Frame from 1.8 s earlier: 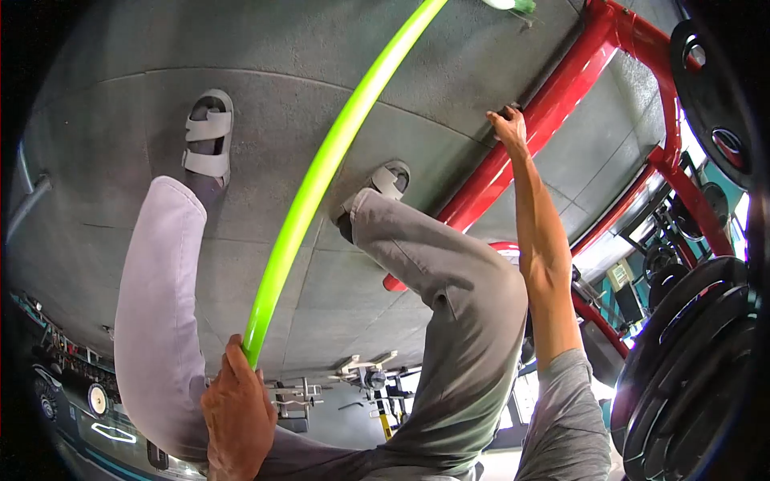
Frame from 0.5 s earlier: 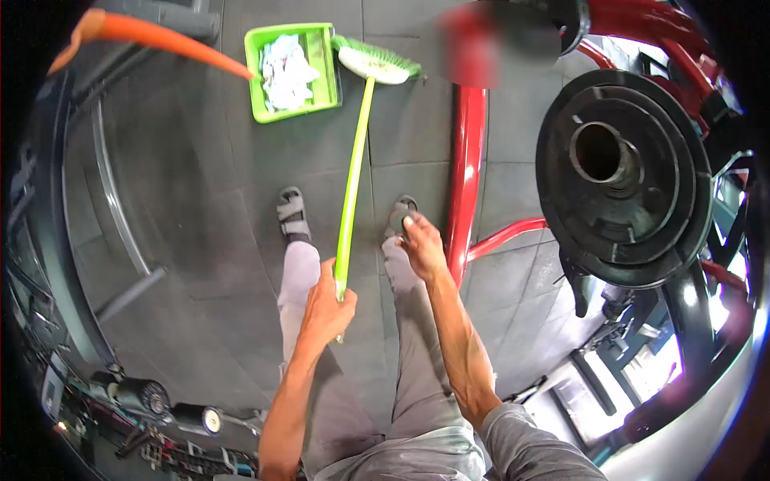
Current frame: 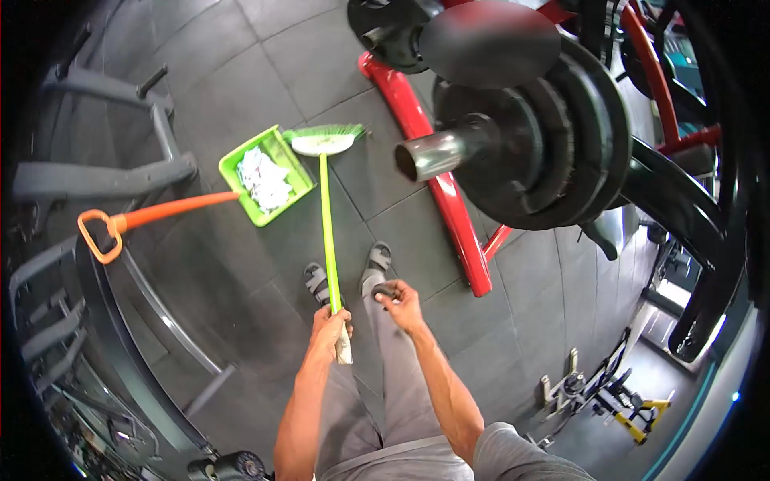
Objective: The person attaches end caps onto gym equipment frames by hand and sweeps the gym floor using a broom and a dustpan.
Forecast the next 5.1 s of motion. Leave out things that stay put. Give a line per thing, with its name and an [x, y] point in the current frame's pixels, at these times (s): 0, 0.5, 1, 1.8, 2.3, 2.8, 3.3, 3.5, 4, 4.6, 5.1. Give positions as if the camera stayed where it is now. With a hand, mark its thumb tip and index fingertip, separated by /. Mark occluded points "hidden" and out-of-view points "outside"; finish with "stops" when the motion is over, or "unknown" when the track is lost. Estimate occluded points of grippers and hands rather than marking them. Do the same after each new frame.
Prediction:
green broom: [326, 210] [369, 221] [398, 227] [398, 238] [388, 240] [380, 252] [384, 257] [379, 248] [366, 249] [347, 242] [358, 251]
small black end cap: [384, 291] [419, 304] [435, 297] [435, 303] [456, 304] [477, 310] [488, 296] [480, 310] [463, 309] [469, 349] [473, 349]
left hand: [348, 313]/[346, 312] [390, 295]/[387, 306] [403, 286]/[402, 295] [410, 296]/[405, 301] [380, 311]/[374, 305] [381, 357]/[360, 338] [401, 356]/[385, 341] [397, 359]/[384, 341] [383, 371]/[369, 351] [368, 370]/[353, 348] [378, 376]/[356, 353]
right hand: [377, 297]/[381, 287] [398, 311]/[398, 298] [425, 305]/[437, 291] [419, 315]/[429, 292] [432, 306]/[444, 294] [459, 313]/[469, 309] [475, 298]/[480, 298] [467, 314]/[471, 316] [447, 312]/[452, 308] [453, 350]/[462, 346] [458, 349]/[465, 343]

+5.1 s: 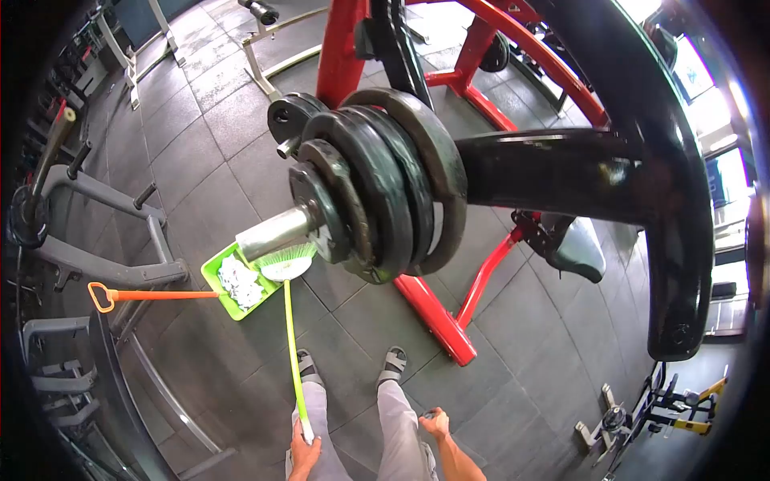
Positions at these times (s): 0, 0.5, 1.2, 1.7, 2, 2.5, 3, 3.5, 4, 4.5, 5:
green broom: [291, 331] [309, 336] [323, 338] [322, 332] [320, 330] [312, 333] [314, 339] [321, 334] [307, 334] [314, 333] [318, 334]
small black end cap: [428, 415] [459, 371] [464, 357] [465, 342] [465, 328] [457, 321] [457, 321] [463, 324] [468, 326] [462, 345] [462, 351]
left hand: [319, 440]/[299, 419] [334, 446]/[317, 421] [345, 439]/[333, 414] [351, 437]/[336, 413] [353, 434]/[337, 412] [349, 435]/[331, 414] [355, 436]/[331, 414] [357, 419]/[344, 392] [352, 438]/[330, 416] [355, 422]/[334, 399] [356, 431]/[334, 404]
right hand: [421, 418]/[431, 412] [450, 376]/[460, 373] [458, 361]/[467, 360] [462, 346]/[472, 345] [461, 330]/[471, 330] [454, 335]/[472, 332] [372, 379]/[376, 378] [451, 316]/[463, 308] [464, 325]/[470, 325] [455, 341]/[463, 343] [458, 349]/[469, 351]

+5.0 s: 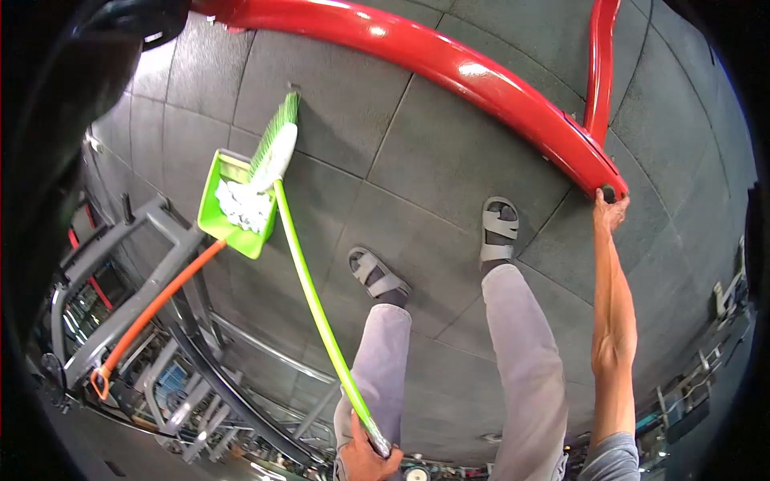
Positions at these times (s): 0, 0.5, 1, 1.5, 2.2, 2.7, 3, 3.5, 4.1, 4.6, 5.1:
green broom: [302, 272] [306, 278] [299, 305] [269, 319] [419, 445] outside outside [203, 416] [120, 392] [139, 404] [147, 406]
green dustpan with orange handle: [241, 206] [241, 206] [241, 206] [241, 206] [241, 206] [241, 206] [234, 206] [219, 200] [234, 190] stops
left hand: [398, 452]/[355, 409] [394, 444]/[356, 412] [415, 455]/[381, 421] [347, 480]/[337, 450] [122, 401]/[134, 397] [102, 368]/[111, 354] [89, 362]/[97, 354] [63, 363]/[68, 356] [63, 332]/[68, 326] [67, 329]/[70, 326] [69, 325]/[73, 322]
right hand: [601, 189]/[618, 191] [598, 203]/[621, 201] [341, 365]/[350, 336] [349, 423]/[348, 395] outside outside outside outside outside outside outside/[210, 477]

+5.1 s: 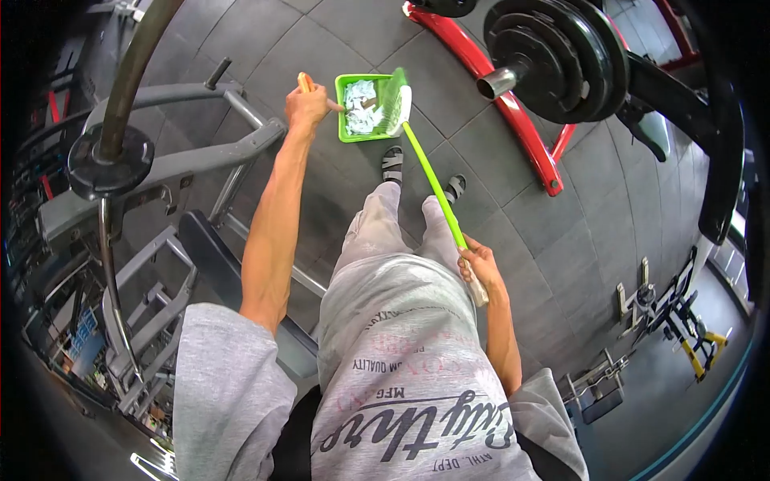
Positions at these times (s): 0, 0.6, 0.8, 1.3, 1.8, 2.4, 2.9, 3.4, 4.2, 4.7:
green broom: [431, 177] [520, 207] [482, 189] [499, 217] [478, 163] hidden hidden hidden outside outside
green dustpan with orange handle: [365, 108] [369, 107] [368, 107] [367, 98] [363, 38] outside outside outside outside outside
left hand: [323, 89]/[321, 90] [336, 90]/[333, 93] [342, 89]/[337, 92] [299, 64]/[298, 60] outside outside outside unknown
right hand: [460, 250]/[462, 235] [500, 237]/[500, 238] [468, 230]/[471, 225] [490, 272]/[490, 268] [484, 237]/[487, 242] [555, 116]/[554, 125] [537, 37]/[537, 45] outside outside outside

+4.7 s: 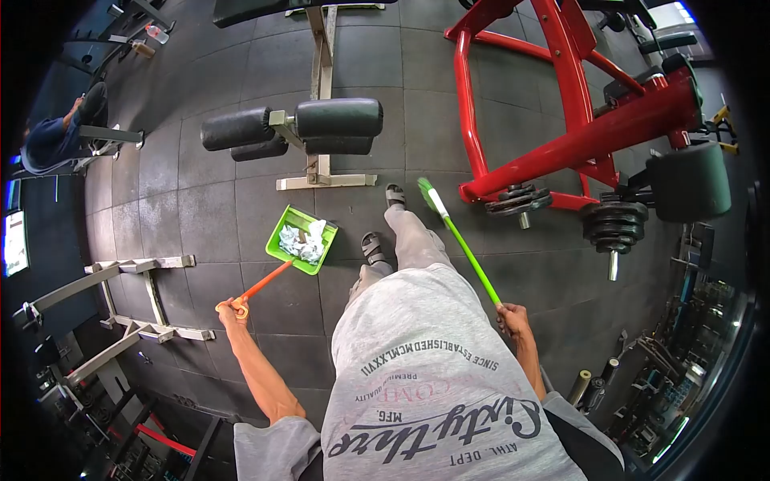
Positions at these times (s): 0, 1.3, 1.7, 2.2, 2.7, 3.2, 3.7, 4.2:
green broom: [467, 249] [377, 43] [390, 123] [423, 58] [427, 140] [402, 117] [425, 189] [420, 144]
green dustpan with orange handle: [301, 239] [306, 212] [311, 200] [305, 212] [307, 220] [310, 228] [315, 214] [314, 213]
left hand: [227, 301]/[231, 298] [230, 282]/[235, 286] [227, 284]/[232, 289] [228, 288]/[232, 295] [226, 286]/[231, 292] [225, 289]/[228, 294] [221, 281]/[224, 287] [224, 282]/[225, 286]
right hand: [497, 305]/[495, 309] [381, 56]/[385, 52] [438, 167]/[433, 155] [448, 93]/[449, 87] [435, 194]/[441, 182] [426, 167]/[429, 155] [460, 247]/[457, 230] [435, 170]/[436, 160]

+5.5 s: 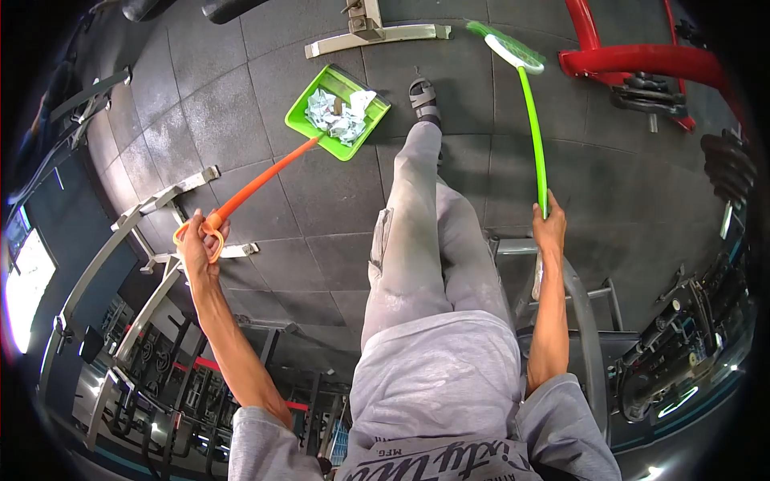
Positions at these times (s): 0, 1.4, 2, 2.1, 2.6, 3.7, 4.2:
green broom: [537, 138] [474, 213] [512, 187] [514, 161] [383, 193] [519, 171] [553, 104]
green dustpan with orange handle: [337, 113] [309, 161] [313, 151] [309, 151] [303, 139] [413, 107] [436, 105]
left hand: [199, 210]/[201, 216] [207, 217]/[213, 214] [188, 263]/[191, 261] [181, 250]/[184, 251] [166, 212]/[167, 213] [276, 188]/[273, 186] [289, 172]/[284, 167]
right hand: [539, 204]/[549, 189] [468, 298]/[481, 280] [501, 250]/[513, 236] [502, 208]/[514, 195] [407, 270]/[416, 246] [526, 251]/[536, 231] [541, 133]/[548, 132]

